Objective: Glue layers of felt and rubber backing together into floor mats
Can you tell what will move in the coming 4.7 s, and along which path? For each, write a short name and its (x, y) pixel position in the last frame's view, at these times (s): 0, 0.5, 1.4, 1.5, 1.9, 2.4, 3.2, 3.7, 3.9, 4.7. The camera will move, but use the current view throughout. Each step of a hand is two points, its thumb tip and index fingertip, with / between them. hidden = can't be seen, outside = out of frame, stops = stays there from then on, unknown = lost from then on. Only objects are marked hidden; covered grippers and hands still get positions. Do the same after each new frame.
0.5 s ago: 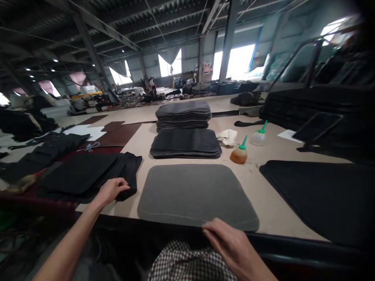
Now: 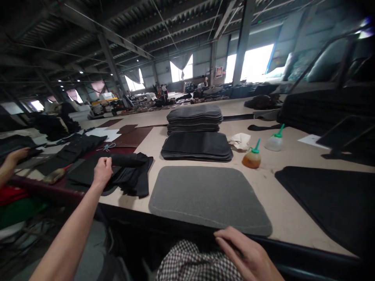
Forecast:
black fabric strip: (125, 160) (152, 171) (221, 202) (221, 200) (223, 199) (224, 197) (222, 195) stops
black fabric strip: (143, 180) (143, 180) (143, 180) (143, 180) (143, 180) (143, 180) (143, 180) (143, 180) (143, 180) (198, 229)
right hand: (222, 244)/(214, 241) (219, 258)/(224, 213) (236, 212)/(232, 212) (235, 209)/(232, 211) (236, 208)/(236, 212) (236, 215)/(238, 219) (240, 224)/(230, 218) (225, 215)/(219, 208) (222, 217)/(216, 211) (188, 240)/(178, 220)

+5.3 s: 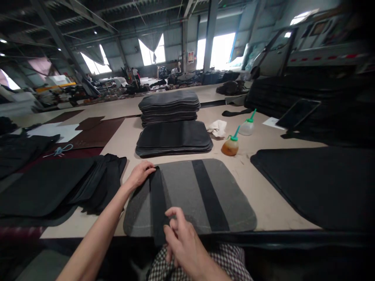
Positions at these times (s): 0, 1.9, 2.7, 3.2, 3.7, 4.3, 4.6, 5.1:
black fabric strip: (158, 203) (160, 200) (152, 198) (179, 178) stops
black backing sheet: (322, 183) (322, 183) (322, 183) (322, 183) (322, 183) (317, 184) (311, 185) (324, 184)
left hand: (155, 169)/(154, 170) (160, 164)/(158, 164) (158, 175)/(158, 170) (157, 172)/(157, 169) (158, 160)/(154, 157) (251, 199)/(244, 189) (281, 205)/(268, 196) (303, 189)/(292, 186)

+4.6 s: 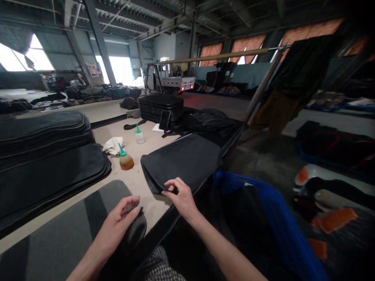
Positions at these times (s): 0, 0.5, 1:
black backing sheet: (183, 162) (187, 159) (173, 179)
left hand: (141, 206)/(140, 199) (147, 185)/(149, 183) (151, 192)/(149, 188)
right hand: (164, 191)/(165, 187) (182, 167)/(179, 169) (169, 192)/(164, 194)

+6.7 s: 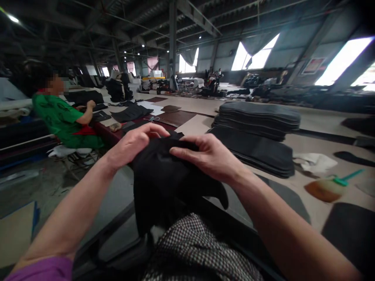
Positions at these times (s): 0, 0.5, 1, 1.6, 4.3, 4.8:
black backing sheet: (173, 183) (171, 140) (172, 151) (156, 168) hidden hidden
left hand: (154, 131)/(166, 134) (137, 179)/(149, 175) (138, 173)/(135, 168) (106, 167)/(104, 162) outside outside

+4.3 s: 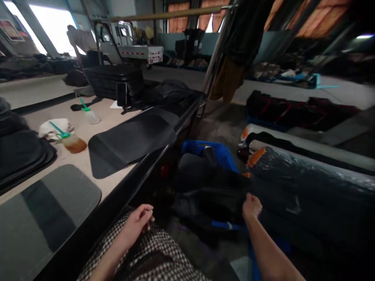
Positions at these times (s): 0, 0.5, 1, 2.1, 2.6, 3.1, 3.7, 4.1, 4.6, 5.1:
black backing sheet: (208, 191) (202, 187) (196, 182) (196, 182) hidden hidden hidden hidden hidden hidden
black backing sheet: (132, 140) (132, 140) (139, 140) (155, 151) (158, 154) (164, 161) stops
black backing sheet with pale edge: hidden hidden hidden (137, 131) (137, 131) (137, 131) (137, 131) (137, 129) (118, 158) (125, 168)
left hand: (153, 209)/(153, 209) (151, 213)/(152, 216) (119, 166)/(123, 162) (127, 187)/(129, 177) (130, 190)/(133, 179) (132, 191)/(137, 182) (119, 199)/(124, 188) (114, 194)/(120, 184) (97, 174)/(97, 179) (94, 180)/(98, 178)

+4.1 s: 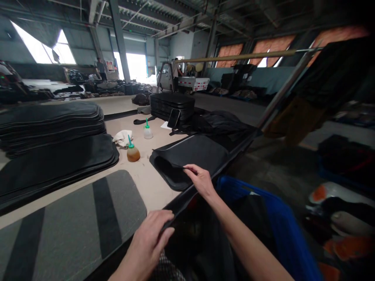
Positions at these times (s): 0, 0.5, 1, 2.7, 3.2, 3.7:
black backing sheet with pale edge: (192, 158) (177, 187) (171, 193) (205, 223) (242, 269) (251, 257)
left hand: (171, 228)/(175, 216) (157, 196)/(154, 201) (151, 199)/(151, 198) unknown
right hand: (185, 171)/(181, 170) (167, 216)/(162, 217) (211, 168)/(218, 164) (299, 211)/(286, 209) (305, 274)/(309, 275) (275, 245)/(280, 241)

